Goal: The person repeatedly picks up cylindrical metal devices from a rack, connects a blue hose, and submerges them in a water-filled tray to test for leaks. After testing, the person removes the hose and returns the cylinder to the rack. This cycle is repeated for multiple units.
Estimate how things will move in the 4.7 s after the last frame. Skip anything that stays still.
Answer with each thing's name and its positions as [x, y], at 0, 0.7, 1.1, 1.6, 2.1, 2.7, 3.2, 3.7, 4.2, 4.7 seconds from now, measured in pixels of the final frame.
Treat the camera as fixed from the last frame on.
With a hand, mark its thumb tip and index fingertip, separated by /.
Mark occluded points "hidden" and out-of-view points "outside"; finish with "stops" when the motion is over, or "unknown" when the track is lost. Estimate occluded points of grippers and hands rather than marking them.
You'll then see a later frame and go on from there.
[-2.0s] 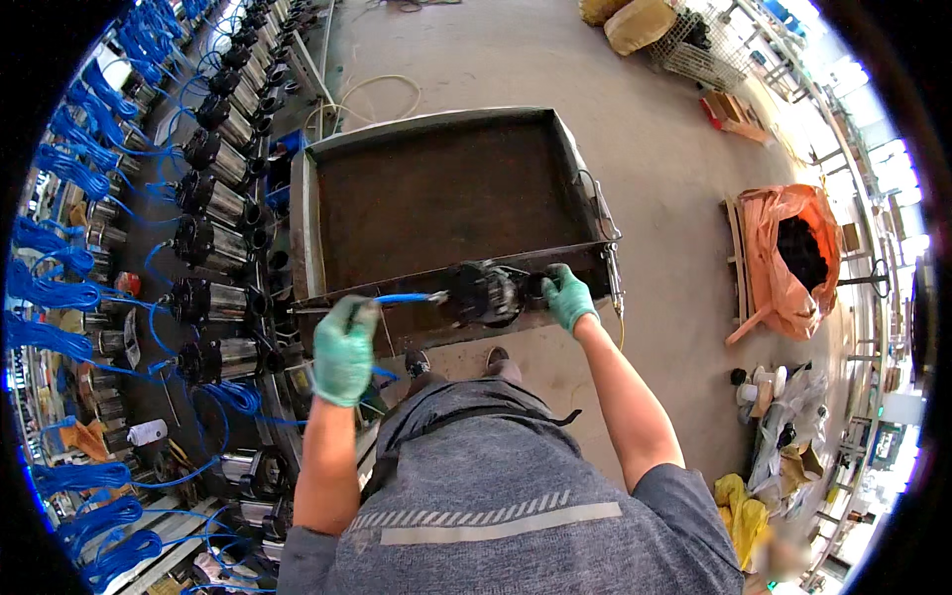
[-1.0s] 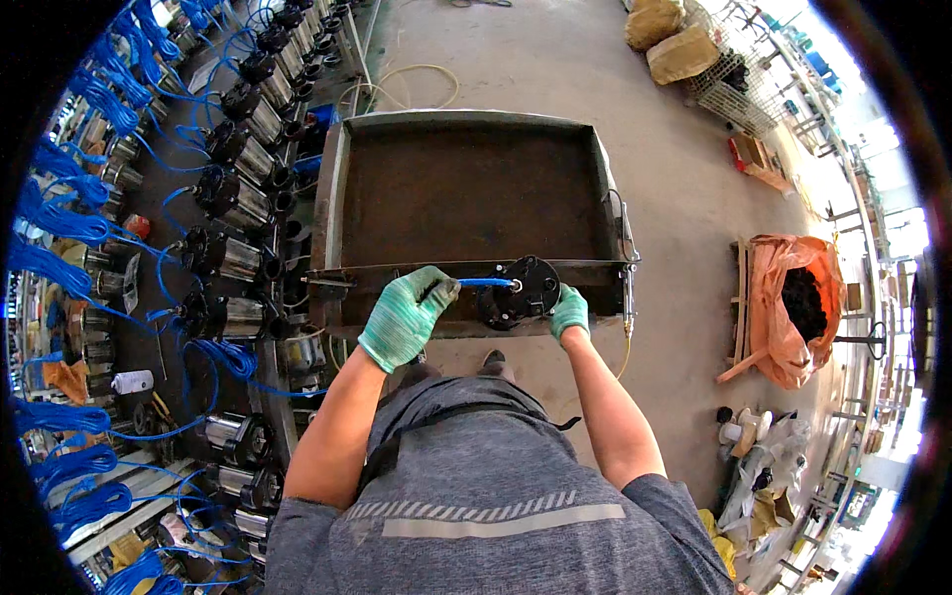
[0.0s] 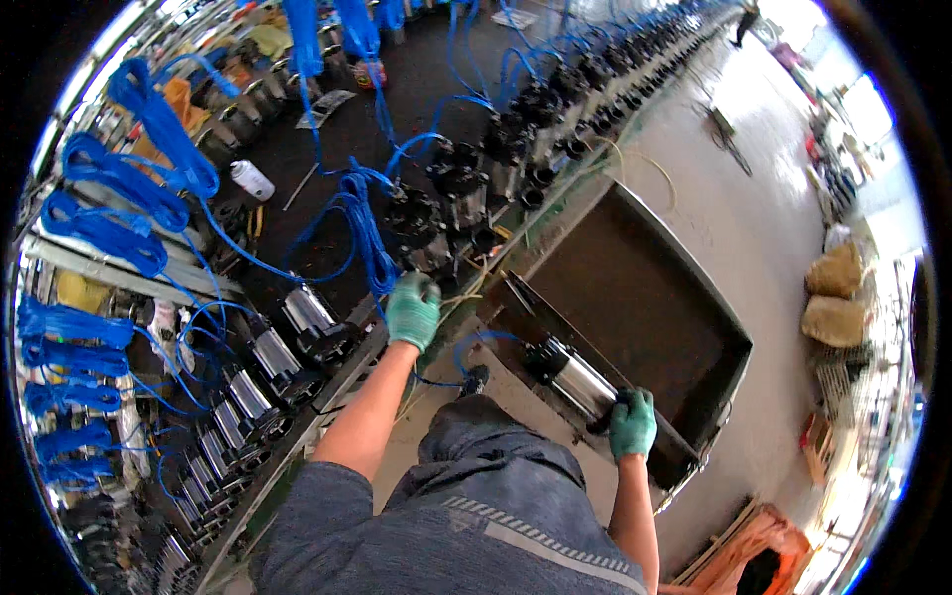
steel and black cylindrical pump: [577, 382] [580, 384] [574, 379] [576, 382] [576, 381] [578, 380] [580, 380] [485, 353] [354, 279] [346, 273]
coiled blue cable bundle: [366, 235] [351, 231] [248, 169] [169, 74] [167, 94] [203, 91] [218, 101] [205, 101] stops
left hand: [435, 287]/[426, 279] [361, 231]/[368, 237] [311, 243]/[282, 210] [202, 113]/[191, 90] [197, 128]/[176, 110] [250, 138]/[220, 132] [295, 144]/[297, 152] [281, 330]/[309, 324] [160, 263]/[188, 238] [228, 281]/[208, 262]
right hand: [622, 402]/[623, 395] [626, 406]/[624, 398] [621, 402]/[622, 393] [619, 402]/[621, 394] [619, 401]/[621, 395] [623, 403]/[624, 394] [622, 405]/[622, 388] [547, 386]/[545, 373] [365, 274]/[381, 278] [378, 283]/[390, 279]

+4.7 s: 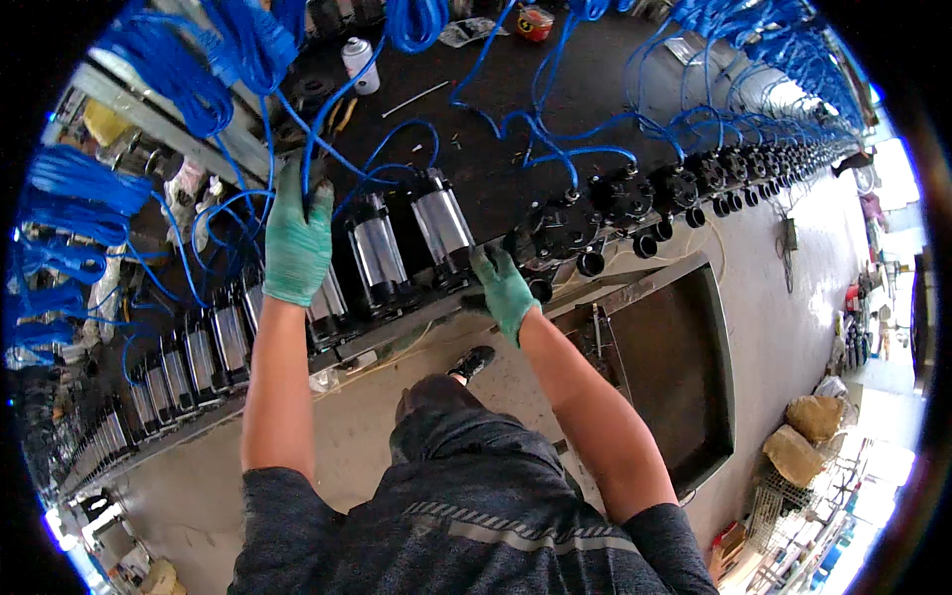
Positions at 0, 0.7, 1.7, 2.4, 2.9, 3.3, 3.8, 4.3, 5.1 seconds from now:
steel and black cylindrical pump: [558, 235] [560, 243] [596, 435] [591, 415] stops
metal T-handle air fitting: hidden hidden hidden [626, 537] [626, 527] [616, 492] [612, 476] [602, 465] [601, 471]
left hand: [319, 188]/[301, 150] [574, 187]/[576, 214] [586, 356]/[566, 365] [574, 408]/[585, 369] [576, 402]/[583, 371] [577, 405]/[584, 372] [574, 401]/[580, 365] stops
right hand: [477, 257]/[482, 252] [602, 426]/[591, 416] [624, 481]/[635, 472] [601, 528]/[605, 536] [618, 520]/[615, 521] [613, 499]/[614, 493] [614, 477]/[611, 470] [614, 469]/[606, 465] [605, 476]/[609, 467]

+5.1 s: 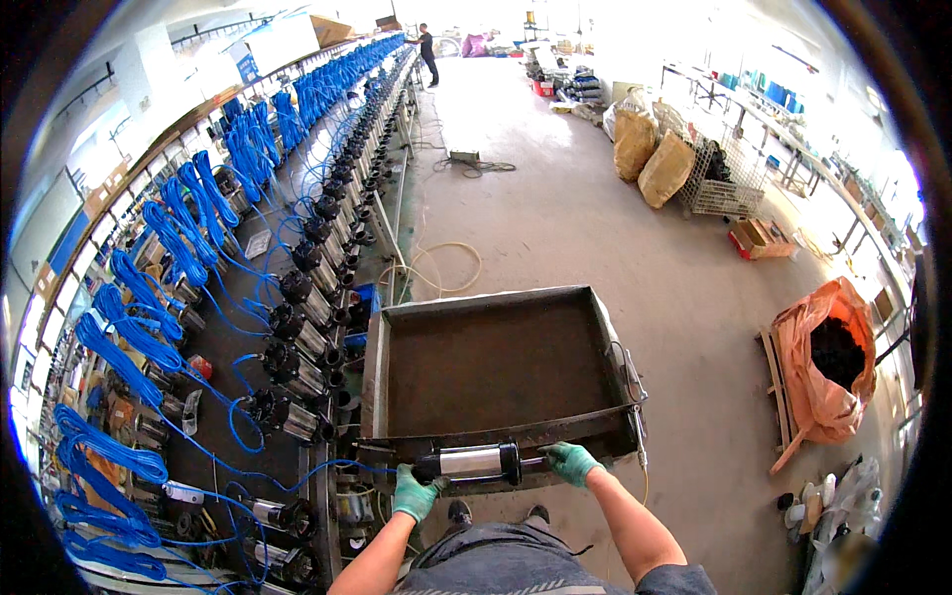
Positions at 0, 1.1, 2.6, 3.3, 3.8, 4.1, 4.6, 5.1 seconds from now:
air gun with yellow hose: [641, 451] [641, 451] [641, 451] [631, 428] [574, 489] [572, 489] [572, 490] [624, 471]
right hand: [545, 458]/[542, 450] [536, 445]/[533, 459] [553, 460]/[554, 443] [604, 421]/[614, 412] [563, 445]/[557, 451] [564, 448]/[558, 453] [562, 446]/[559, 455] [608, 444]/[610, 434]

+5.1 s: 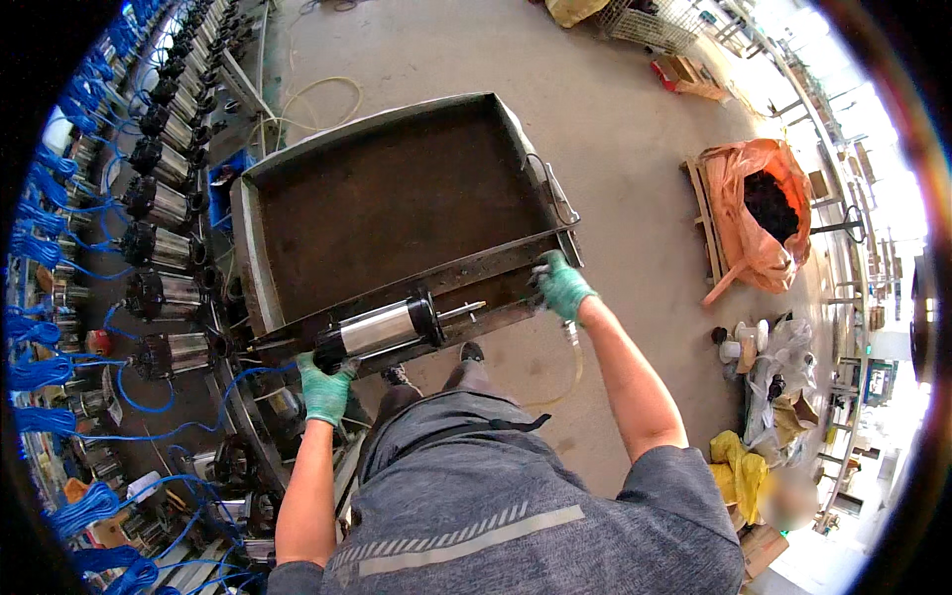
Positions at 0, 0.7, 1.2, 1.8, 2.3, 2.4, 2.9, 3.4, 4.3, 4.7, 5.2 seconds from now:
steel and black cylindrical pump: [378, 330] [403, 319] [402, 320] [410, 321] [410, 322] [411, 321] [410, 323] [406, 325] [395, 327] stops
air gun with yellow hose: [562, 309] [559, 236] [577, 283] stops
metal T-handle plug rod: [272, 344] [272, 344] [280, 341] [279, 362] [306, 358] [315, 356] stops
left hand: [360, 360]/[324, 345] [365, 360]/[325, 347] [261, 337]/[263, 338] [269, 374]/[267, 374] [289, 359]/[299, 355] [298, 355]/[309, 357] [315, 367]/[308, 356] [297, 362]/[309, 353] [305, 366]/[304, 353] [296, 368]/[290, 338] [294, 349]/[302, 354]
right hand: [537, 276]/[537, 264] [534, 224]/[543, 212] [405, 296]/[412, 292] [412, 288]/[420, 288] [412, 287]/[420, 286] [413, 288]/[421, 285] [411, 288]/[418, 286] [410, 293]/[419, 292] stops

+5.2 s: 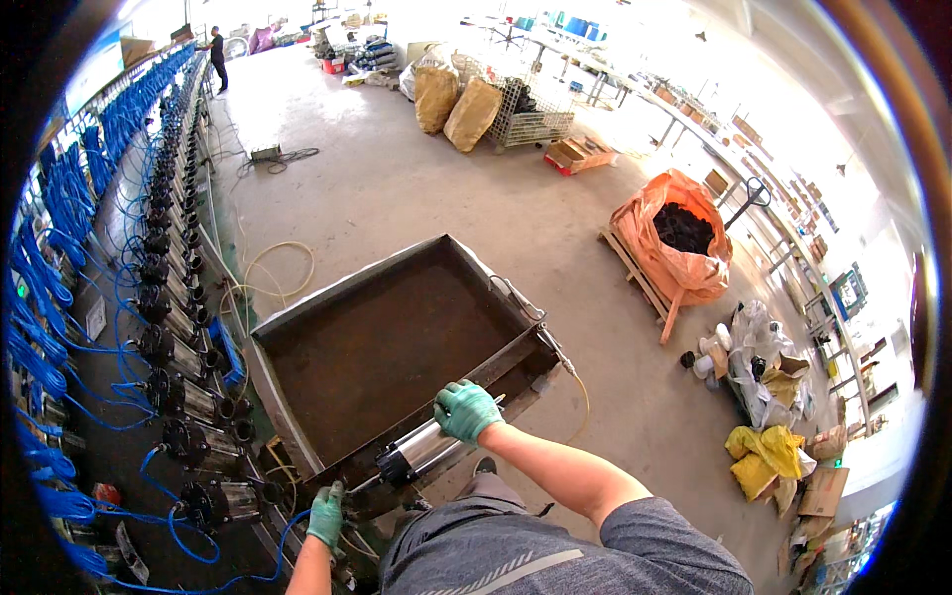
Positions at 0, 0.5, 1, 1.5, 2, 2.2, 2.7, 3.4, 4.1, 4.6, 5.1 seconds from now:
air gun with yellow hose: [565, 360] [565, 360] [565, 360] [565, 360] [565, 360] [565, 360] [565, 360] [569, 366] [441, 477] [353, 539] [341, 525]
left hand: [342, 485]/[348, 489] [354, 495]/[356, 492] [360, 497]/[352, 495] [361, 496]/[351, 487] [353, 501]/[348, 480] [348, 487]/[357, 498] [357, 501]/[351, 491] [332, 531]/[324, 523] [395, 455]/[396, 442] [311, 503]/[323, 511] [326, 494]/[336, 505]
right hand: [438, 406]/[444, 405] [439, 405]/[444, 402] [445, 402]/[450, 400] [444, 400]/[449, 398] [441, 403]/[448, 402] [439, 405]/[447, 403] [437, 406]/[443, 403] [558, 363]/[569, 356] [450, 500]/[418, 474] [442, 409]/[439, 402] [446, 406]/[442, 404]

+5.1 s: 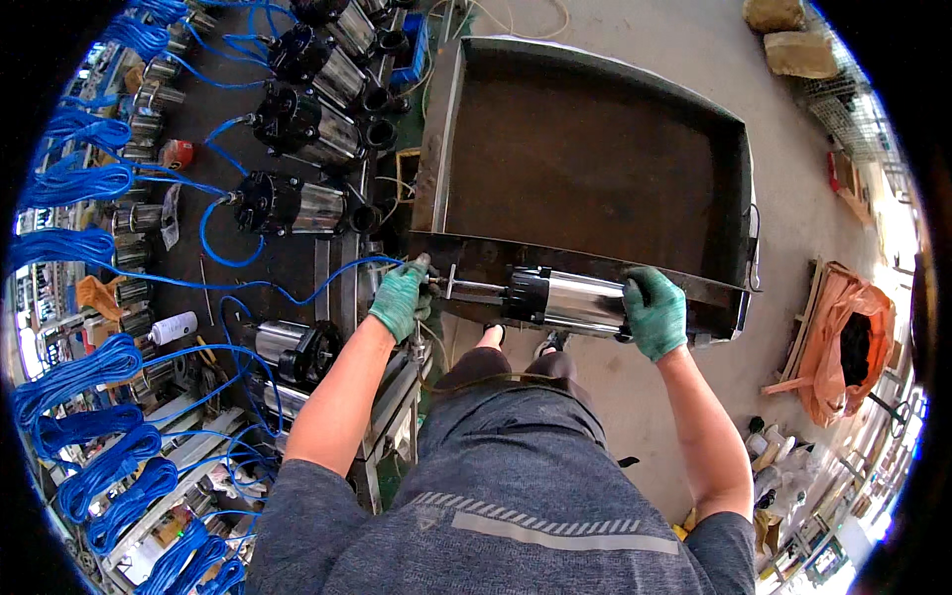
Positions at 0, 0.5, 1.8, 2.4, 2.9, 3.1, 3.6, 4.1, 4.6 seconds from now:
steel and black cylindrical pump: [577, 302] [577, 301] [577, 301] [577, 301] [579, 304] [630, 294] [641, 204] [607, 194] [594, 184]
air gun with yellow hose: [415, 305] [419, 302] [744, 370] [745, 330] [739, 334] [739, 334] [739, 334] hidden hidden
metal T-handle plug rod: [473, 286] [473, 286] [473, 286] [473, 286] [473, 286] [513, 261] [563, 180] [533, 178] [518, 172]
left hand: [425, 255]/[427, 273] [431, 260]/[433, 272] [597, 345]/[603, 334] [393, 311]/[379, 294] [383, 283]/[387, 269] [380, 286]/[375, 277] [497, 210]/[490, 207] [496, 208]/[483, 212] [492, 211]/[476, 214]
right hand: [630, 285]/[627, 278] [632, 286]/[628, 274] [729, 367]/[732, 367] [721, 327]/[724, 324] [632, 311]/[633, 303] [694, 301]/[690, 292] [683, 212]/[688, 199] [642, 201]/[648, 181] [652, 208]/[656, 189]

